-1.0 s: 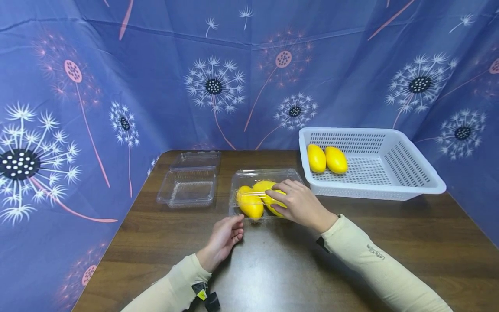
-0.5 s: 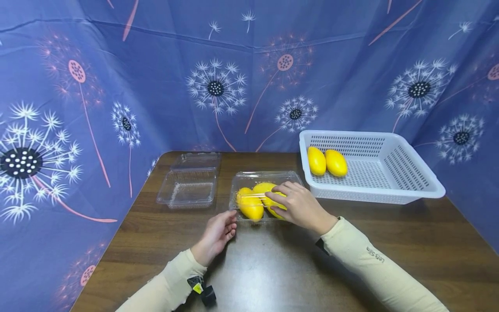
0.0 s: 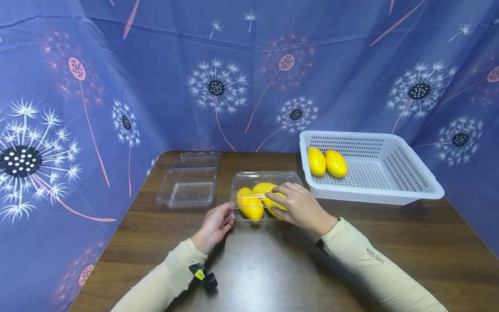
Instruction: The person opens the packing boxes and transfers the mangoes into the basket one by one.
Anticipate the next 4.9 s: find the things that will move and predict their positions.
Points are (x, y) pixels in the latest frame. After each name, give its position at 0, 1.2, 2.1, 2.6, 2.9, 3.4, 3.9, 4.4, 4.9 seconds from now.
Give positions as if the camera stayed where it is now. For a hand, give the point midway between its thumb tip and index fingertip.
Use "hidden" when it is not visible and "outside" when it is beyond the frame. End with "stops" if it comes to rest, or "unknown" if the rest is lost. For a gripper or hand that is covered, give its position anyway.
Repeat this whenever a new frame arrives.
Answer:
clear plastic clamshell box: (267, 196) (267, 194) (267, 179) (267, 177) (268, 181) (268, 186) stops
right hand: (273, 205) (275, 197) (276, 139) (274, 134) (277, 135) (276, 140) (274, 149) (275, 159) (276, 167)

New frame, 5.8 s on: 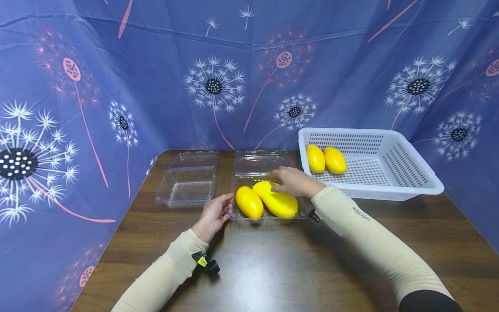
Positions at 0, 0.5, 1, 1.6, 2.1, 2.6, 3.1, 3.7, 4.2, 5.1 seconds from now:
large yellow mango: (276, 199) (276, 199) (276, 199) (275, 200) (275, 198) (276, 190) (281, 178) (289, 166) (300, 157) (318, 150)
right hand: (275, 184) (275, 192) (274, 195) (273, 198) (274, 195) (275, 186) (281, 174) (289, 163) (302, 152) (320, 144)

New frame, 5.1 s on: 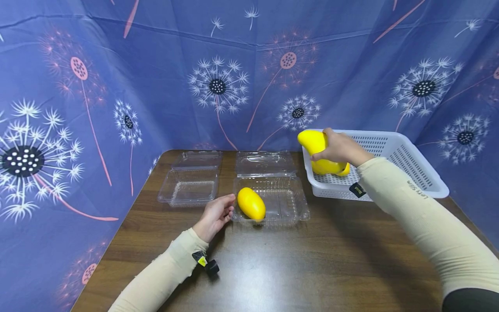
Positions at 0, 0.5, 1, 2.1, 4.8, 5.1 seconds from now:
large yellow mango: (321, 151) (332, 149) (345, 145) hidden (360, 167) (360, 167)
right hand: (324, 145) (334, 143) (348, 142) unknown

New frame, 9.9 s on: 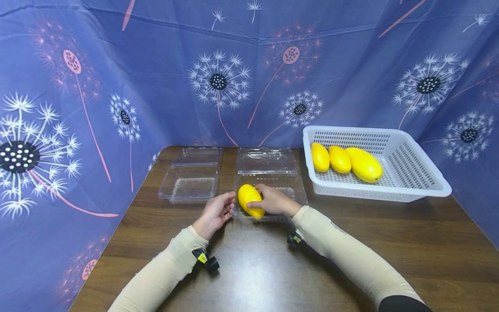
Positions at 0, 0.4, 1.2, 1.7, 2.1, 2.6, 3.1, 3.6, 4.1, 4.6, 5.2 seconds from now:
small yellow mango: (251, 201) (251, 201) (252, 202) (254, 201) (258, 196) (265, 189) (272, 181) (281, 174) (288, 168) (299, 161) (313, 155)
right hand: (255, 197) (252, 198) (251, 199) (253, 197) (256, 191) (264, 184) (271, 176) (281, 169) (288, 163) (298, 157) (313, 150)

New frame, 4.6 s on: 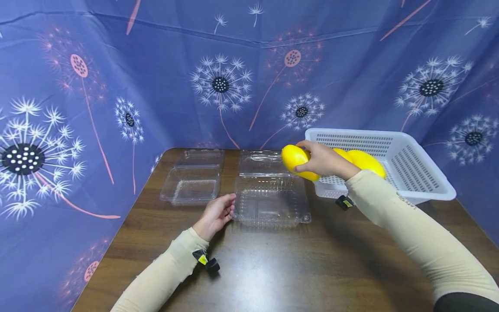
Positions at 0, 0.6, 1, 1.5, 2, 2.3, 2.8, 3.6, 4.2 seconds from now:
small yellow mango: (300, 163) (315, 158) (324, 158) (332, 161) (333, 168) (333, 171) (333, 174) stops
right hand: (300, 159) (315, 152) (324, 152) (333, 155) (334, 164) (333, 168) (333, 173) (336, 178) (339, 179)

